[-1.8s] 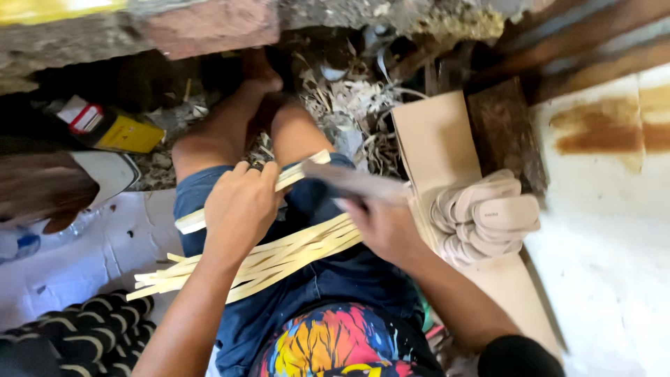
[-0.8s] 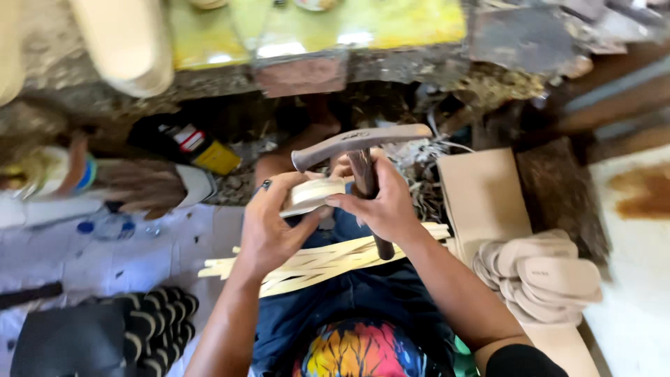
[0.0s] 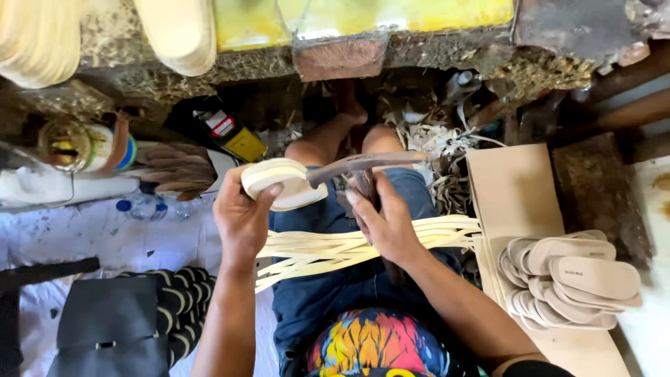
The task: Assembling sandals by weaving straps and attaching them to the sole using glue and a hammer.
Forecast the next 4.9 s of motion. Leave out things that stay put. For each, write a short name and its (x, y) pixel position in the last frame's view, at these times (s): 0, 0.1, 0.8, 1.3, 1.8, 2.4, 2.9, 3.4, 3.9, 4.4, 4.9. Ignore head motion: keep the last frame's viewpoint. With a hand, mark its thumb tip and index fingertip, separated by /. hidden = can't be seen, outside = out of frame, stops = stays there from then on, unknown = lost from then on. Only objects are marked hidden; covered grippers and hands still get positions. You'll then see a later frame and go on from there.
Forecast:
hammer with wooden handle: (365, 194) (373, 190) (447, 191) (364, 198) (403, 209) (435, 198) (396, 200) (413, 142) (507, 13) (518, 24) (518, 24)
beige sandal sole: (283, 183) (280, 181) (338, 190) (350, 181) (353, 191) (349, 188) (353, 187) (335, 180) (330, 158) (333, 141) outside
left hand: (276, 184)/(260, 165) (266, 183)/(249, 165) (319, 201)/(319, 189) (319, 204)/(320, 189) (323, 204)/(325, 192) (317, 202)/(321, 190) (321, 202)/(324, 191) (299, 212)/(299, 199) (303, 212)/(298, 195) (331, 205)/(303, 154) (350, 233)/(340, 189)
right hand: (354, 193)/(358, 187) (353, 195)/(359, 180) (401, 189)/(409, 198) (341, 198)/(341, 191) (372, 202)/(379, 196) (405, 189)/(434, 197) (375, 196)/(380, 195) (385, 149)/(372, 127) (485, 16)/outside (352, 198)/(353, 176) (277, 42)/outside

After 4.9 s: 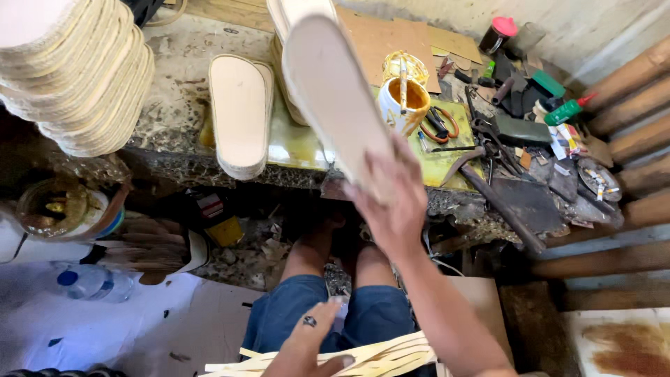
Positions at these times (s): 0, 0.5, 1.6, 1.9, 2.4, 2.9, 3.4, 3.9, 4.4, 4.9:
bundle of cream straps: (351, 359) (351, 359) (327, 365) (331, 362) (359, 359) (366, 363) (334, 363) (321, 361) (332, 360) (336, 368)
single cream strap: hidden hidden hidden outside (514, 349) outside outside outside outside outside
left hand: (351, 354)/(340, 302) (236, 361)/(237, 340) outside outside outside (296, 340)/(301, 323) outside/(423, 357) (407, 369)/(409, 347) (406, 367)/(415, 350) (400, 371)/(407, 355)
right hand: (349, 185)/(368, 155) (363, 218)/(361, 203) outside outside (521, 351)/(522, 343) outside/(389, 375) (427, 374)/(429, 369) outside outside outside

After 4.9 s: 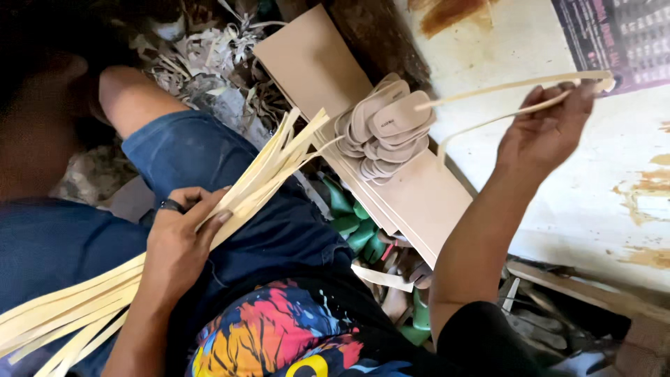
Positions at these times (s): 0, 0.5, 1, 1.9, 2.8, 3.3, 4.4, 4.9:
bundle of cream straps: (183, 246) (179, 298) (200, 281) stops
single cream strap: (565, 89) (495, 83) (4, 323) outside (112, 16) (14, 216) outside (0, 230)
left hand: (223, 214)/(224, 190) (222, 292)/(202, 248) outside outside outside outside outside (1, 30)/(13, 44)
right hand: (587, 92)/(584, 88) (521, 64)/(499, 69) (120, 289)/(111, 280) outside (208, 77)/(158, 51) (62, 226)/(68, 230) (197, 82)/(192, 91) (208, 80)/(186, 82)

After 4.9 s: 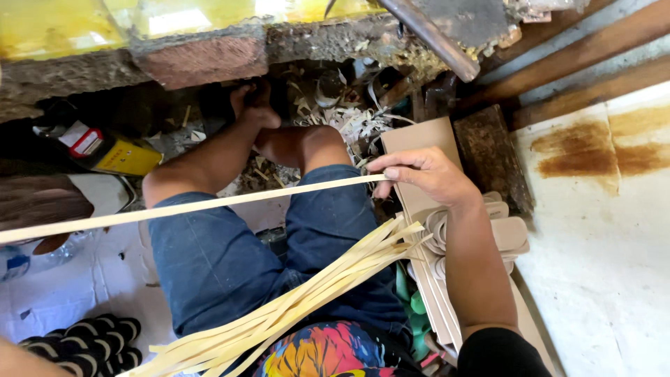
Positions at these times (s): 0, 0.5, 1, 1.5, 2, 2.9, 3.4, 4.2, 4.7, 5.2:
beige sandal sole: outside outside outside outside outside outside outside outside (106, 194) (191, 212)
single cream strap: (194, 206) (221, 196) (251, 205) (330, 190) (121, 141) (194, 111) (157, 144) (297, 239) (242, 243) (242, 243)
left hand: (246, 82)/(246, 91) outside (105, 204)/(117, 182) outside outside outside outside outside (109, 232)/(83, 198) (93, 230)/(141, 208)
right hand: (387, 172)/(371, 168) (418, 158)/(410, 153) (215, 204)/(199, 185) (314, 173)/(302, 166) (132, 152)/(110, 134) (29, 141)/(17, 133) outside (195, 293)/(185, 291) (193, 236)/(187, 196) (247, 179)/(235, 151)

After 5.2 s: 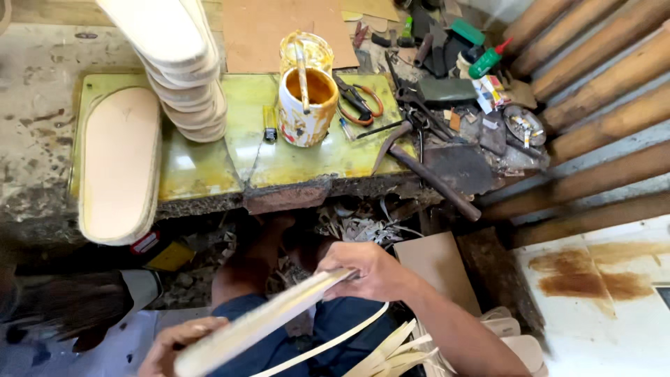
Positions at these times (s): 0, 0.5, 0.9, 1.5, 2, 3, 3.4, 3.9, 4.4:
beige sandal sole: (264, 320) (269, 295) (249, 275) (252, 245) (269, 244) (258, 241) (254, 239) (244, 265) (317, 292)
glue brush: (303, 79) (303, 79) (359, 22) (346, 29) (325, 194) (334, 271) (342, 347) (441, 296) (352, 253)
left hand: (169, 332)/(207, 312) (253, 303)/(283, 290) (225, 284)/(241, 261) (238, 256)/(255, 229) (265, 257)/(258, 222) (254, 244)/(245, 213) (243, 232)/(238, 207) (223, 252)/(240, 239) (295, 333)/(260, 290)
right hand: (323, 297)/(316, 274) (334, 73)/(323, 66) (346, 25)/(346, 30) (326, 48)/(334, 47) (326, 191)/(327, 189) (320, 277)/(324, 268) (322, 347)/(327, 338) (416, 303)/(426, 298) (319, 289)/(330, 268)

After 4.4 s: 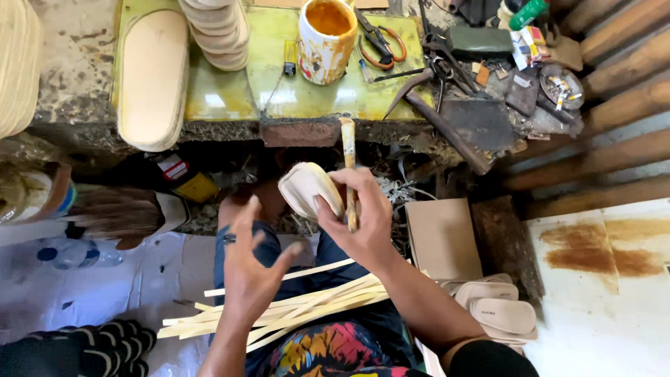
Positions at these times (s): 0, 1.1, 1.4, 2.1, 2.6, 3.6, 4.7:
beige sandal sole: (312, 192) (282, 181) (292, 183) (289, 187) (286, 176) (257, 141) (285, 196)
glue brush: (350, 173) (393, 2) (354, 137) (350, 165) (346, 200) (382, 178) (358, 185)
left hand: (295, 242)/(269, 205) (301, 216)/(265, 159) (316, 220)/(275, 157) (309, 218)/(269, 153) (285, 182)/(244, 131) (207, 107)/(216, 106) (255, 150)/(289, 153)
right hand: (317, 201)/(328, 182) outside/(386, 8) (364, 111)/(358, 121) (343, 157)/(342, 165) (333, 198)/(335, 196) (351, 209)/(360, 193) (365, 183)/(352, 181)

